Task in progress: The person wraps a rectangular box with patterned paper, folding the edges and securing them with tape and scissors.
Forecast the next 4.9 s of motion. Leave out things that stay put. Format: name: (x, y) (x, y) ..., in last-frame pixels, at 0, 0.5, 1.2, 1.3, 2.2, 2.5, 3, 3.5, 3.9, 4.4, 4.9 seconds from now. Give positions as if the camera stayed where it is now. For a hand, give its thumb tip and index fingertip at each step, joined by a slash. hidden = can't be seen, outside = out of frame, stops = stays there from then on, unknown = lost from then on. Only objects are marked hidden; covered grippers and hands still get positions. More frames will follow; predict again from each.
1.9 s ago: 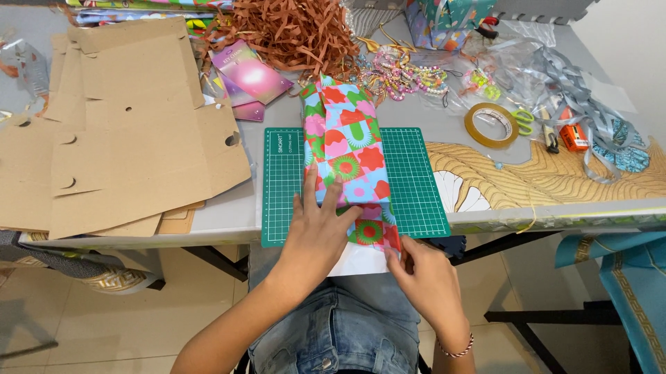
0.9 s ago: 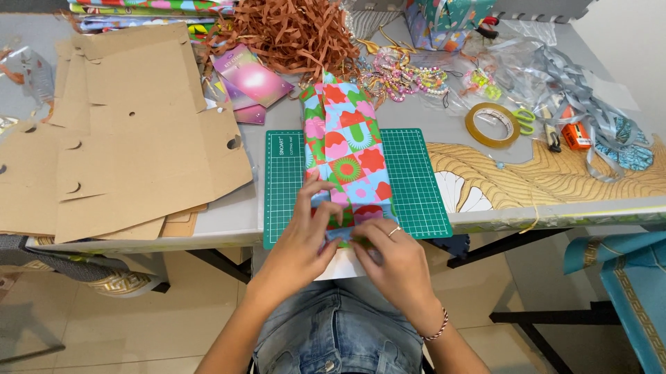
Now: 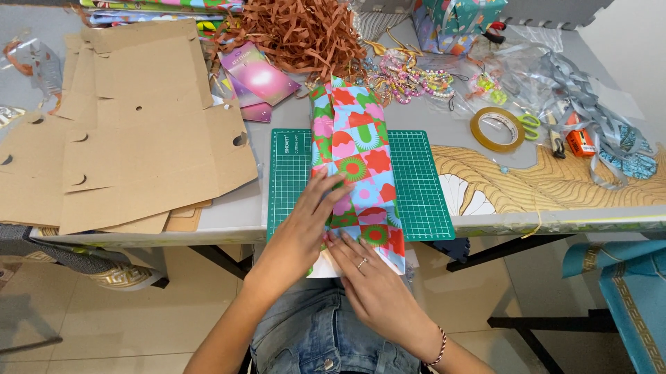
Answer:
left hand: (311, 230)/(353, 188) (335, 218)/(306, 167) (324, 233)/(307, 189) (319, 237)/(308, 190) (324, 237)/(317, 214) (329, 214)/(305, 221) (320, 234)/(309, 241) (339, 257)/(317, 237) (311, 256)/(317, 248) (313, 265)/(334, 227) (292, 241)/(332, 246)
right hand: (343, 278)/(327, 245) (355, 224)/(353, 185) (339, 214)/(344, 170) (338, 216)/(344, 170) (339, 209)/(346, 168) (336, 214)/(345, 168) (328, 213)/(344, 169) (331, 213)/(342, 169) (334, 220)/(343, 170) (340, 224)/(341, 172) (340, 227)/(340, 172)

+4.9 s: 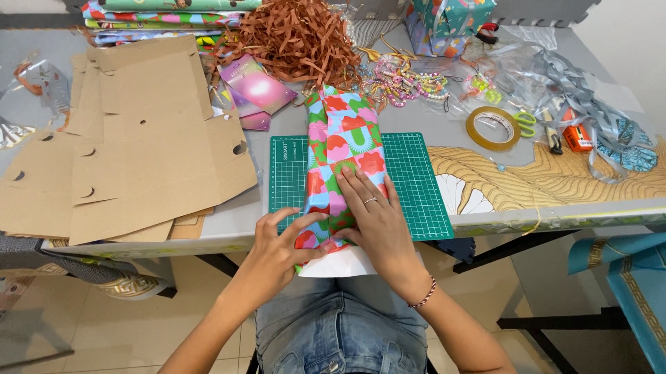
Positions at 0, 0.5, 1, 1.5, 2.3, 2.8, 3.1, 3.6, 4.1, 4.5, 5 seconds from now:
box wrapped in colorful patterned paper: (347, 167) (347, 166) (345, 166) (347, 166) (347, 165) (347, 165) (326, 168) (315, 178) stops
left hand: (292, 247)/(331, 251) (319, 240)/(308, 227) (329, 224)/(320, 188) (316, 226)/(306, 235) (306, 215)/(319, 227) (304, 215)/(316, 227) (315, 245)/(317, 255) (333, 250)/(305, 259) (330, 250)/(304, 259) (327, 248)/(305, 259) (324, 252)/(306, 264)
right hand: (339, 231)/(337, 177) (335, 234)/(338, 175) (337, 236)/(335, 176) (331, 217)/(334, 174) (323, 223)/(344, 214) (331, 239)/(343, 236) (344, 232)/(361, 240) (348, 234)/(353, 238) (349, 241)/(357, 245) (348, 243)/(355, 245) (353, 240)/(370, 248)

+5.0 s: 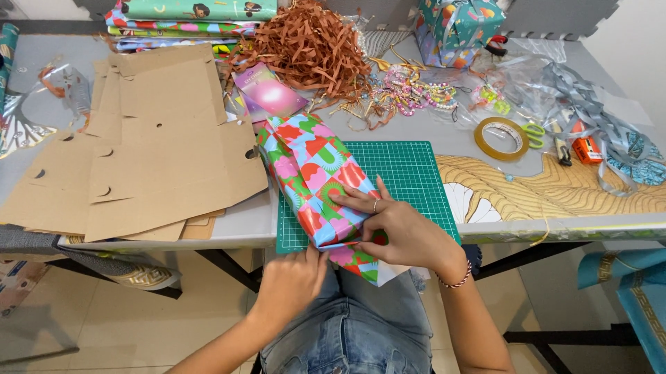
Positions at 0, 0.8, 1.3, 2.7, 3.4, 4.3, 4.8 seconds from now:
box wrapped in colorful patterned paper: (322, 183) (321, 178) (323, 174) (325, 171) (318, 166) (307, 168) (306, 167)
left hand: (328, 255)/(309, 267) (353, 247)/(357, 227) (351, 235)/(355, 233) (356, 226)/(375, 216) (348, 214)/(374, 205) (348, 211)/(362, 200) (352, 215)/(359, 202)
right hand: (356, 244)/(373, 253) (355, 246)/(359, 240) (357, 250)/(367, 245) (390, 220)/(390, 213) (389, 235)/(389, 212) (361, 255)/(342, 246) (378, 255)/(357, 249)

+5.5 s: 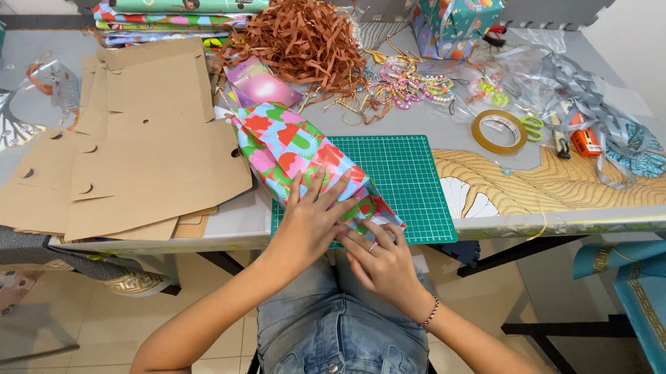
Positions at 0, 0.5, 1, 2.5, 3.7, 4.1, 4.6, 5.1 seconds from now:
box wrapped in colorful patterned paper: (303, 162) (302, 163) (300, 161) (288, 161) (313, 168) (307, 160) (297, 153) (294, 151)
left hand: (345, 222)/(360, 195) (334, 219)/(358, 202) (331, 221)/(347, 211) (325, 222)/(349, 204) (309, 225)/(337, 230) (316, 227)/(335, 227) (303, 220)/(319, 228) (302, 219)/(317, 226)
right hand: (351, 253)/(340, 237) (361, 246)/(356, 232) (375, 209)/(372, 190) (354, 240)/(346, 222) (360, 218)/(362, 215) (360, 229)/(353, 195) (337, 215)/(333, 183) (338, 197)/(346, 166)

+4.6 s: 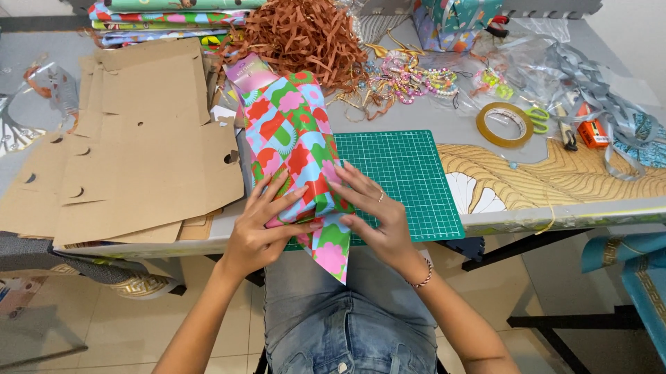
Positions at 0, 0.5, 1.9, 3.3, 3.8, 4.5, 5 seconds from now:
box wrapped in colorful patterned paper: (292, 154) (290, 152) (289, 153) (318, 155) (327, 155) (357, 159) (369, 127)
left hand: (300, 221)/(317, 229) (300, 220)/(315, 227) (294, 218)/(313, 229) (325, 217)/(339, 225) (341, 225)/(328, 216) (333, 177)/(359, 185) (355, 149)/(364, 151)
right hand: (335, 216)/(330, 184) (335, 198)/(343, 166) (321, 213)/(318, 196) (353, 231)/(339, 233) (352, 231)/(341, 227) (363, 195)/(366, 177) (381, 166)/(385, 152)

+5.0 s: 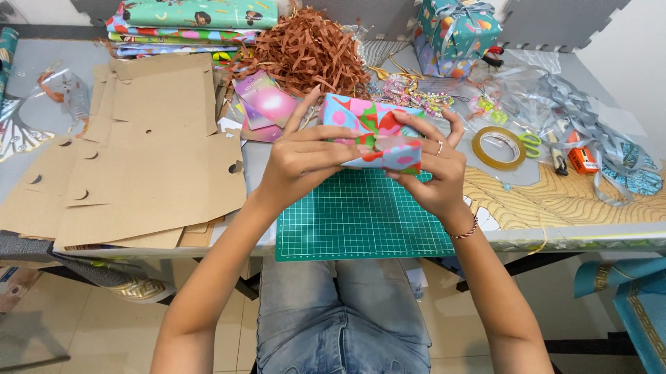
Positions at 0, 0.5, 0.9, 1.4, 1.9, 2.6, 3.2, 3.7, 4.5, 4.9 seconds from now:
box wrapped in colorful patterned paper: (370, 135) (346, 177) (342, 181) (343, 181) (342, 178) (348, 176) (349, 175) stops
left hand: (358, 154)/(366, 156) (349, 217)/(355, 208) (338, 237)/(343, 233) (339, 236)/(354, 240) (350, 226)/(355, 229) (350, 244)/(351, 239) (354, 240)/(351, 237) (350, 236)/(347, 227) (353, 230)/(346, 224) (358, 229)/(346, 221)
right hand: (381, 171)/(384, 159) (359, 225)/(355, 223) (362, 255)/(349, 243) (366, 258)/(358, 248) (368, 236)/(362, 231) (366, 245)/(361, 239) (364, 245)/(361, 243) (361, 243)/(359, 244) (359, 220)/(362, 227) (353, 221)/(358, 224)

